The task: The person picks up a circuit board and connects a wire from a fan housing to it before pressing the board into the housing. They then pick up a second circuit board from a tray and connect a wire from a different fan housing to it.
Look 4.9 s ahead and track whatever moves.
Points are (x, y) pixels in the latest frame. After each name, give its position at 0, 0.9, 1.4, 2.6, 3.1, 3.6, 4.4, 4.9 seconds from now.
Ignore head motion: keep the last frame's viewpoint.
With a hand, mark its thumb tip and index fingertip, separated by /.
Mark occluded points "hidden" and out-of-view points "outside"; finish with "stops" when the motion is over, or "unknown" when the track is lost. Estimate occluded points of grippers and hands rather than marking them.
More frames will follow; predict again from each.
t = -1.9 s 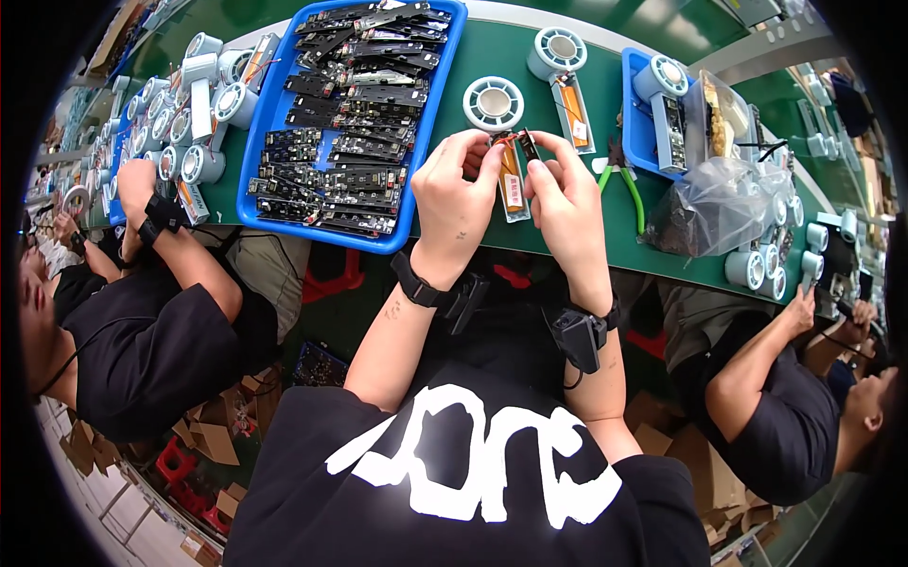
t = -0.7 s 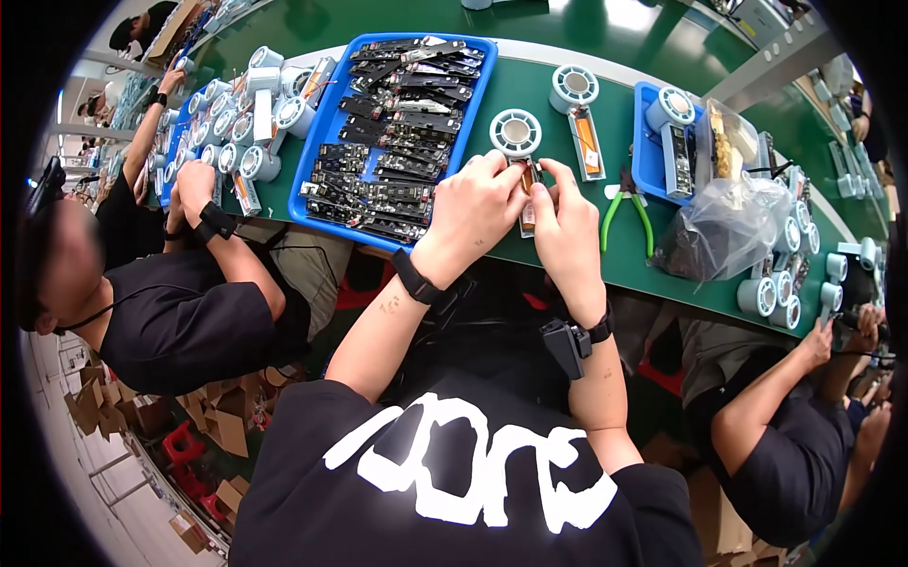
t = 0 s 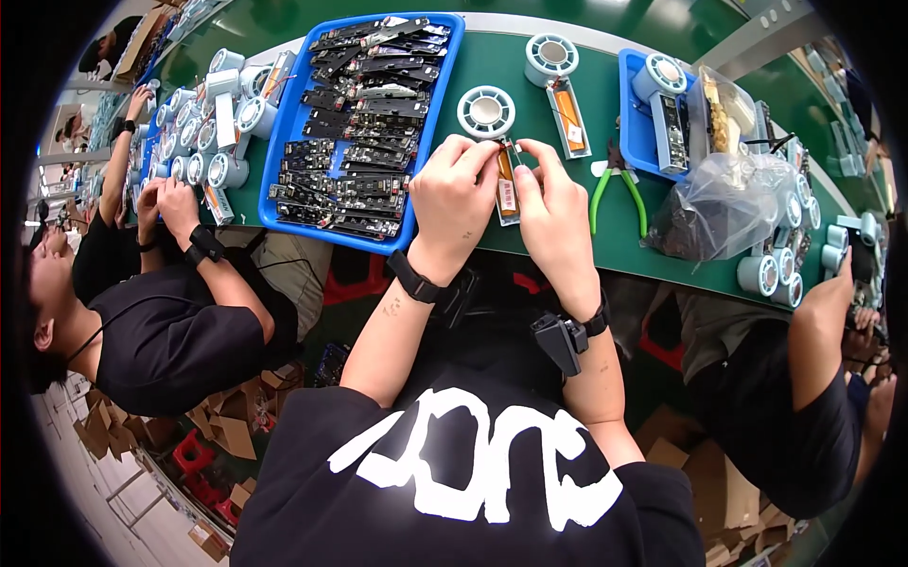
light blue fan housing: (495, 145) (503, 142) (513, 142) (507, 143) (534, 140) (587, 68) outside outside
left hand: (496, 158)/(491, 148) (480, 178)/(488, 148) (486, 183)/(497, 151) (495, 188)/(500, 157) (496, 195)/(492, 156) (502, 203)/(498, 176) (520, 200)/(520, 194) (522, 202)/(521, 196)
right hand: (521, 167)/(521, 145) (505, 171)/(516, 141) (515, 169)/(525, 142) (506, 189)/(519, 141) (513, 194)/(522, 148) (552, 104)/(584, 65) outside outside

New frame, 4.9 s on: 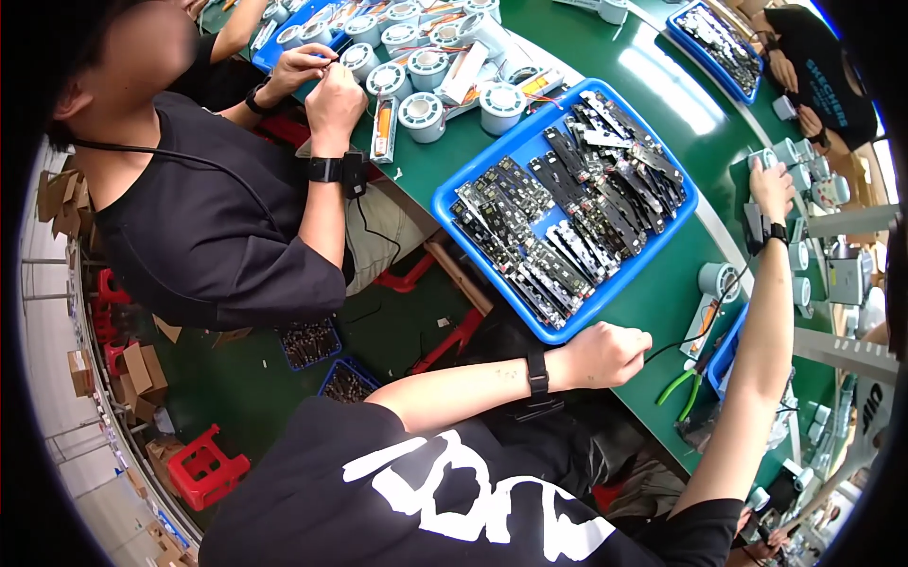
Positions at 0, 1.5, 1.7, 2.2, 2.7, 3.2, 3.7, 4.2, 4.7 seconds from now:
light blue fan housing: (763, 169) (797, 241) stops
light blue fan housing: (711, 303) (708, 294) (709, 295) (711, 293) (708, 285) (711, 300) (697, 315) (683, 331) (685, 334)
black circuit board: hidden hidden hidden hidden (604, 158) (601, 320) (576, 395) (569, 391) (587, 243)
left hand: (637, 352)/(639, 348) (380, 249)/(304, 98) (486, 220)/(510, 201) (589, 143)/(598, 126) (598, 164)/(598, 144) (607, 275)/(599, 292) (604, 344)/(592, 368) (620, 358)/(620, 369) (606, 172)/(636, 154)
right hand: (753, 159)/(778, 163) (685, 320)/(718, 305) (682, 320)/(715, 304) (680, 318)/(714, 304) (677, 312)/(710, 296) (687, 324)/(718, 307) (670, 338)/(706, 317) (645, 351)/(687, 334) (646, 355)/(685, 338)

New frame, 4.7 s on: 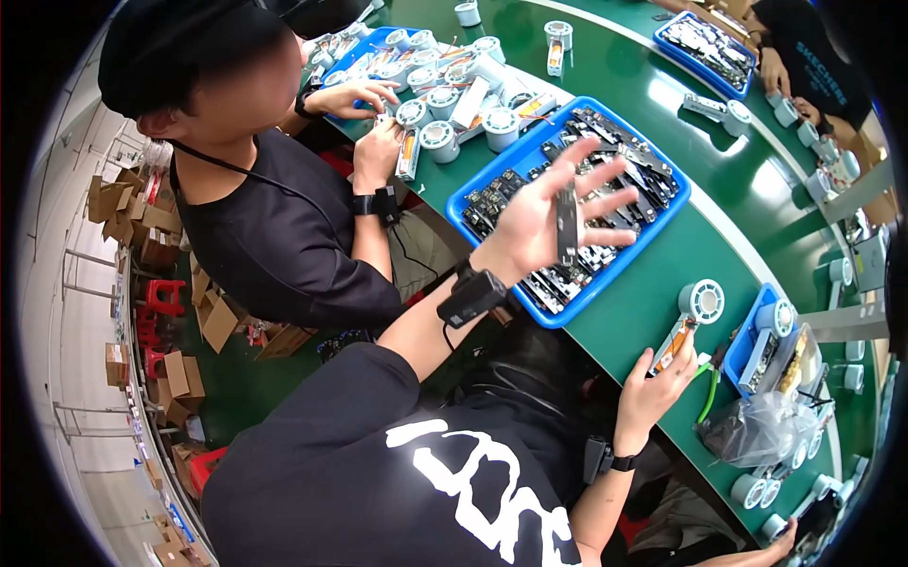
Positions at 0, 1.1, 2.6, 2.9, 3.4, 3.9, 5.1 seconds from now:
black circuit board: (566, 227) (628, 336) (626, 340) (625, 340) (627, 341) (587, 334) (618, 335)
light blue fan housing: (558, 45) (558, 45) (558, 45) (558, 45) (558, 45) (558, 45) (732, 183)
left hand: (571, 160)/(600, 144) (639, 343)/(645, 338) (636, 348)/(640, 345) (638, 347)/(641, 344) (636, 348)/(639, 346) (627, 299)/(641, 282) (634, 338)/(642, 333)

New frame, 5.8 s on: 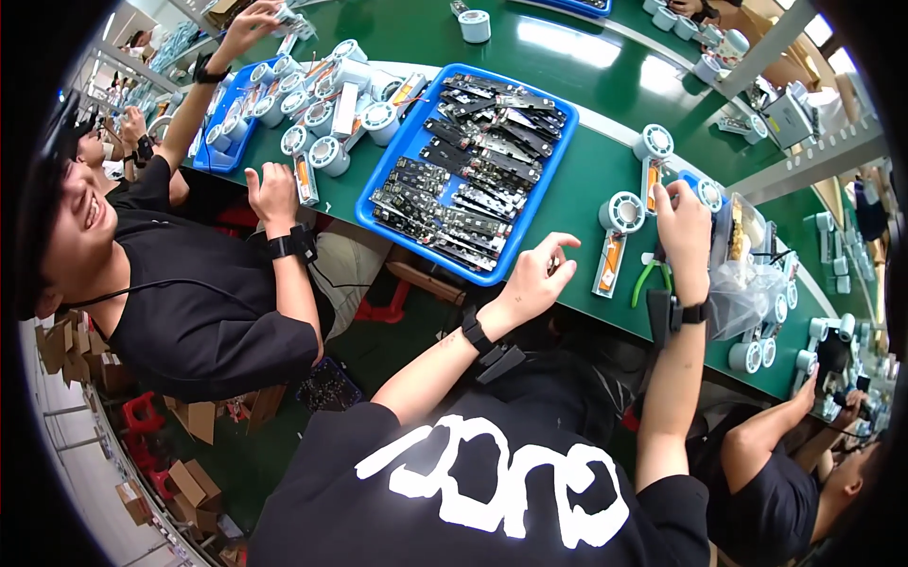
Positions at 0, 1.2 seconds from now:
right hand: (652, 193)/(669, 203) (618, 268)/(627, 255)

